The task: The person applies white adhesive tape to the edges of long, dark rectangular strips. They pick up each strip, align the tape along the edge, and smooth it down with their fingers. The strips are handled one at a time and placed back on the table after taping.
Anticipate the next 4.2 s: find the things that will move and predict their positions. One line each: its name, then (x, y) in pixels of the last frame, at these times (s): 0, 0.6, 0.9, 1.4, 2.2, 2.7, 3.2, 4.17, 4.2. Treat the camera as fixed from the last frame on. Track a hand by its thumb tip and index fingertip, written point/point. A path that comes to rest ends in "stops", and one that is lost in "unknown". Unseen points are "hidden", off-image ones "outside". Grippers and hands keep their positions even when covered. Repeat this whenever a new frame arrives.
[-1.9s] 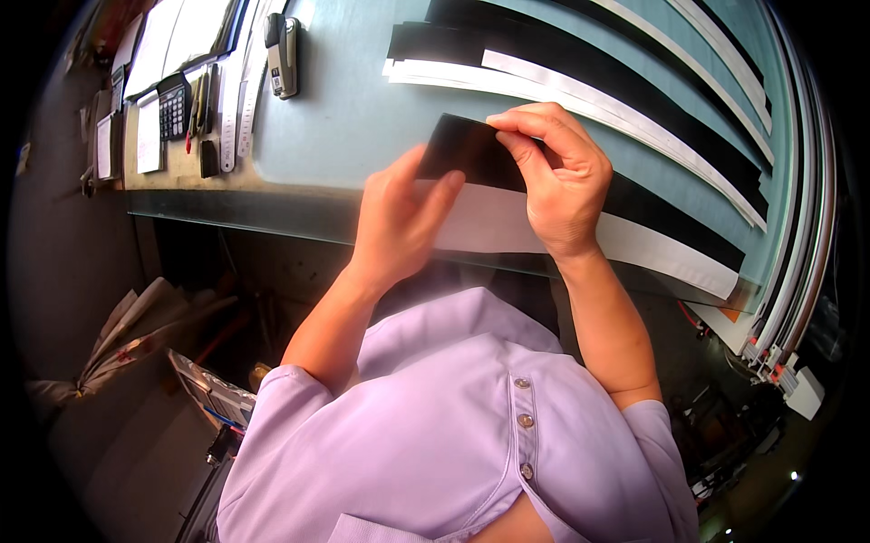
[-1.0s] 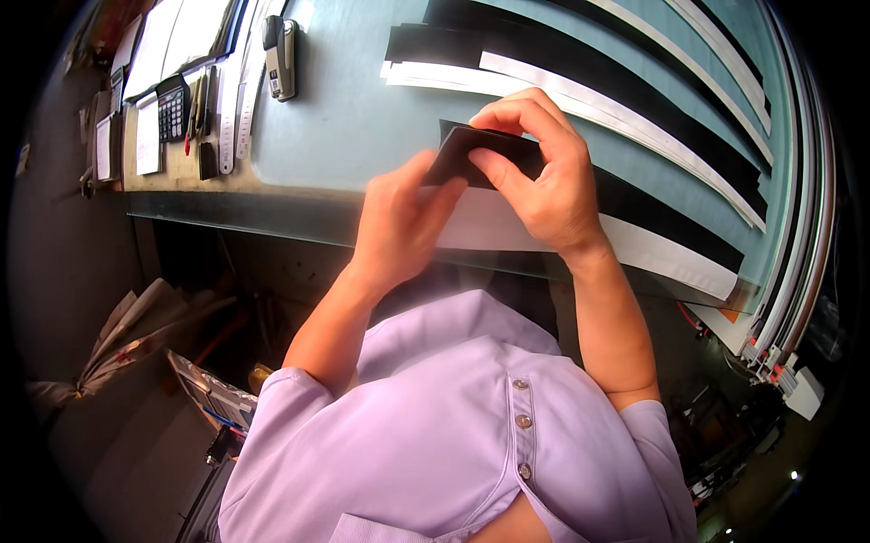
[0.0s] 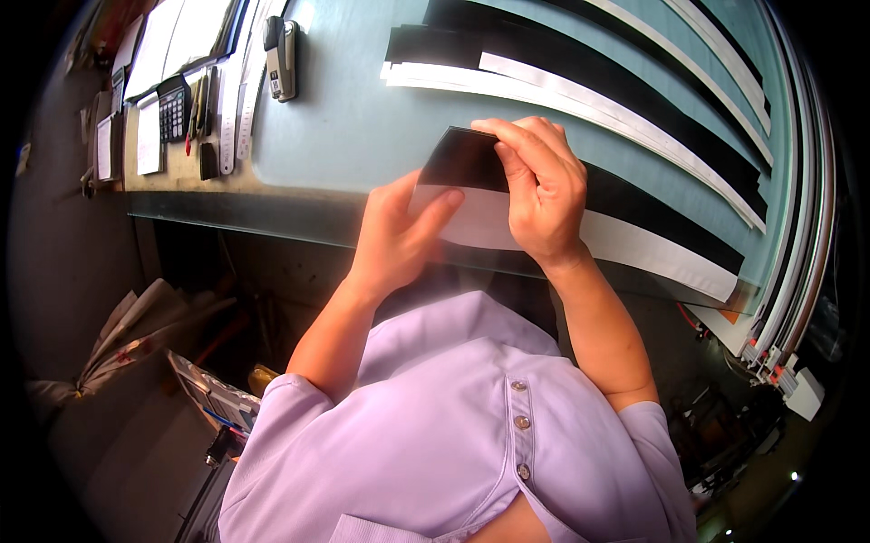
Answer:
black strip with wide white band: (602, 214) (606, 222) (607, 222) (612, 224) (617, 224) (610, 225) (604, 216) (606, 192) (608, 194)
gray and black stapler: (281, 58) (281, 58) (281, 58) (281, 58) (281, 58) (281, 58) (281, 58) (294, 100) (313, 118)
left hand: (456, 195)/(459, 184) (455, 207)/(462, 186) (453, 208)/(459, 187) (452, 208)/(460, 188) (455, 211)/(463, 187) (455, 193)/(456, 190) (453, 176)/(454, 159) (300, 117)/(288, 122) (308, 138)/(296, 141)
right hand: (500, 147)/(485, 128) (513, 165)/(502, 133) (515, 175)/(503, 140) (509, 181)/(501, 157) (514, 160)/(494, 139) (500, 146)/(482, 134) (478, 131)/(465, 117) (484, 124)/(482, 110) (485, 123)/(482, 110)

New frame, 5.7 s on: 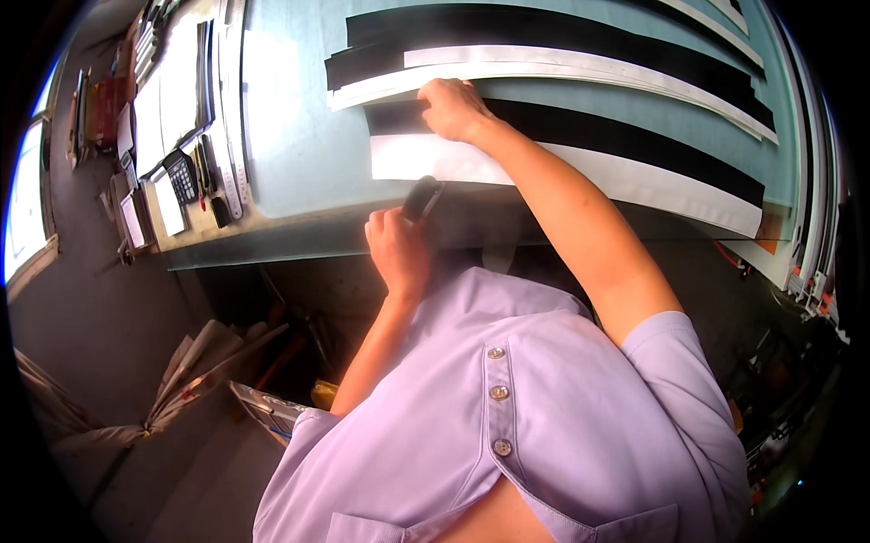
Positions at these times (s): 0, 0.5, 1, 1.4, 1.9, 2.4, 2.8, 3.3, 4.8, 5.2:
black strip with wide white band: (578, 147) (577, 146) (579, 149) (579, 149) (580, 142) (479, 126) (444, 41) (396, 39) (426, 72) (426, 63)
gray and black stapler: (420, 202) (402, 205) (390, 191) (362, 178) (332, 164) (264, 181) stops
left hand: (417, 221)/(407, 212) (402, 222)/(390, 216) (397, 204)/(369, 187) (386, 135)/(345, 113) (338, 168)/(304, 146) (373, 146)/(381, 134) (256, 52)/(261, 37) (456, 154)/(456, 149) unknown
right hand: (429, 110)/(422, 101) (426, 109)/(422, 101) (435, 112)/(423, 109) (429, 119)/(421, 118) (426, 107)/(421, 99) (369, 92)/(365, 51) (666, 161)/(662, 154) (503, 141)/(513, 123) (484, 215)/(491, 155) (499, 212)/(517, 165)

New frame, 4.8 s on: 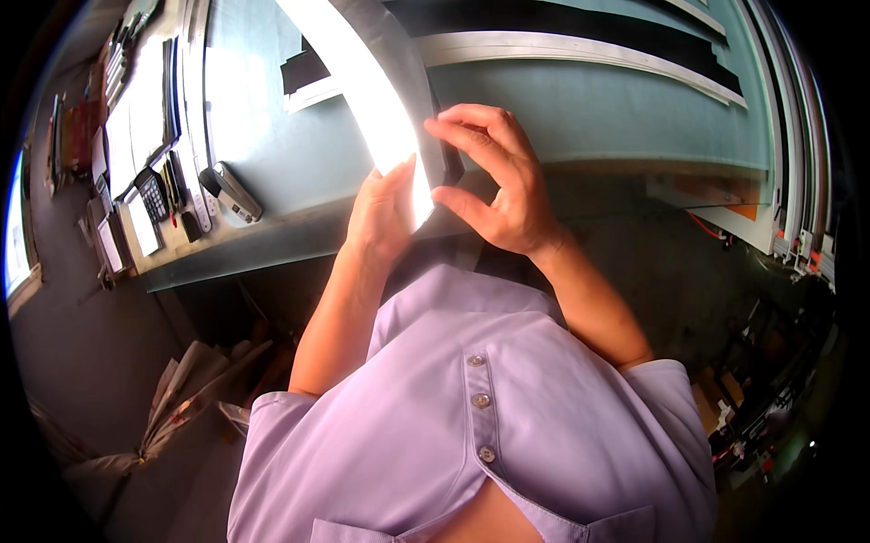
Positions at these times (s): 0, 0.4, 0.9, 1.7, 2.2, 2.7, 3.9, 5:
black strip with wide white band: (364, 57) (369, 53) (376, 56) (380, 57) (382, 57) (384, 61) (389, 63) (398, 63)
right hand: (436, 194)/(434, 130) (452, 191)/(463, 138) (478, 167)/(488, 149) (505, 153)/(505, 136) (475, 185)/(479, 133) (462, 187)/(462, 131) (488, 181)/(475, 141) (518, 144)/(517, 134)

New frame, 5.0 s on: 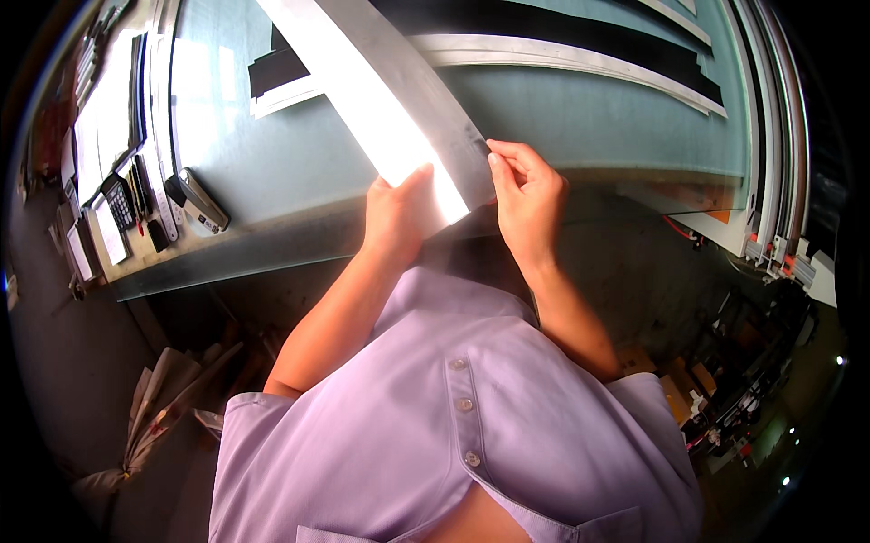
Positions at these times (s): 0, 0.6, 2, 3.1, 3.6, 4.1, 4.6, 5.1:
black strip with wide white band: (370, 68) (366, 68) (350, 57) (326, 38) (436, 95) (430, 88) (423, 53) (445, 2)
gray and black stapler: (197, 201) (197, 201) (370, 205) (336, 228) (283, 199) (242, 176) (212, 159) (196, 183)
left hand: (427, 164)/(424, 158) (426, 169)/(422, 163) (361, 207)/(356, 184) (399, 153)/(384, 158) (363, 53)/(361, 77) (374, 54)/(358, 44) (231, 163)/(212, 161) (318, 141)/(286, 125)
right hand: (493, 156)/(492, 145) (479, 160)/(478, 163) (471, 157)/(472, 156) (476, 165)/(476, 164) (596, 211)/(596, 209) (598, 213)/(597, 214) (600, 217)/(603, 223) (666, 174)/(657, 167)

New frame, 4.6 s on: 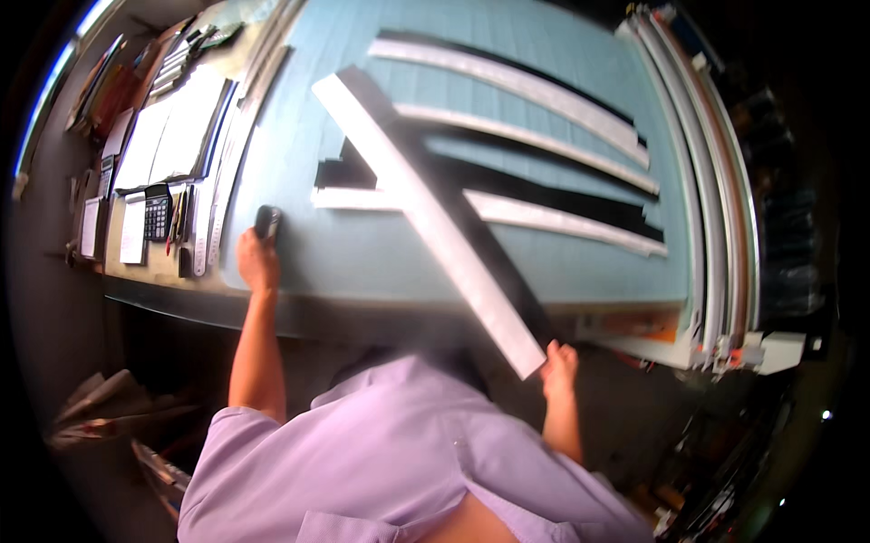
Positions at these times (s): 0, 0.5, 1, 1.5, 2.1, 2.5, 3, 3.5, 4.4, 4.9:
black strip with wide white band: (432, 201) (458, 162) (527, 58) (517, 61) stops
gray and black stapler: (265, 228) (247, 239) stops
black strip with narrow white edge: (500, 187) (500, 187) (500, 187) (484, 188) (504, 266) (494, 273) (506, 270) stops
half white, half black strip: (527, 144) (527, 144) (527, 144) (527, 144) (527, 144) (527, 144) (527, 144) (540, 147) (574, 163) (633, 186)
left hand: (274, 238)/(261, 230) (348, 250)/(329, 228) (348, 247)/(326, 228) (346, 246)/(325, 228) (380, 281)/(367, 249) (405, 266)/(411, 237) (403, 266)/(409, 236) (407, 268)/(417, 239) (533, 293)/(535, 269) (557, 291)/(558, 267)
right hand: (553, 343)/(555, 349) (604, 301)/(598, 297) (661, 168)/(661, 169) (502, 220)/(501, 204) (467, 273)/(464, 269) (556, 207)/(557, 209) (598, 183)/(597, 180) (600, 187)/(599, 188) (638, 202)/(640, 201) (667, 214)/(666, 212)

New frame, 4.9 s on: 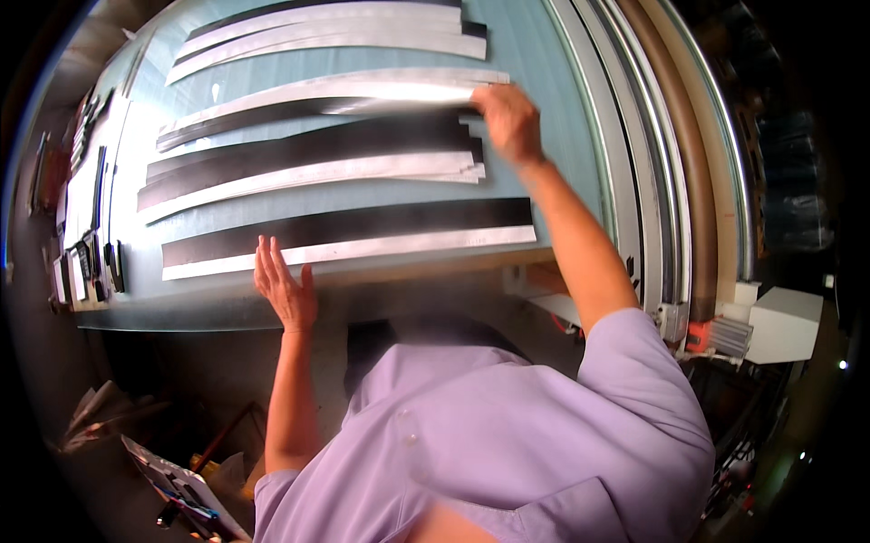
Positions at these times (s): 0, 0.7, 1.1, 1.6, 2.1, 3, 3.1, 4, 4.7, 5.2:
black strip with narrow white edge: (343, 232) (343, 232) (343, 232) (343, 232) (343, 232) (343, 232) (343, 232) (334, 236) (367, 247) (335, 250)
half white, half black strip: (313, 100) (359, 254) (363, 254) (364, 254) (346, 257) (349, 266) (348, 266) (342, 272) (358, 270) (319, 280)
left hand: (308, 262)/(278, 238) (469, 235)/(462, 237) (469, 234)/(458, 235) (467, 237)/(460, 237) (436, 244)/(412, 245) (323, 252)/(312, 257) (323, 253)/(313, 258) (327, 247)/(313, 255) (351, 256)/(336, 264) (200, 282)/(193, 287)
right hand: (482, 112)/(476, 109) (527, 219)/(522, 214) (525, 221)/(519, 216) (525, 223)/(520, 216) (524, 226)/(523, 217) (539, 230)/(537, 216) (539, 231)/(538, 216) (343, 220)/(342, 190) (457, 196)/(483, 161) (381, 210)/(400, 170)

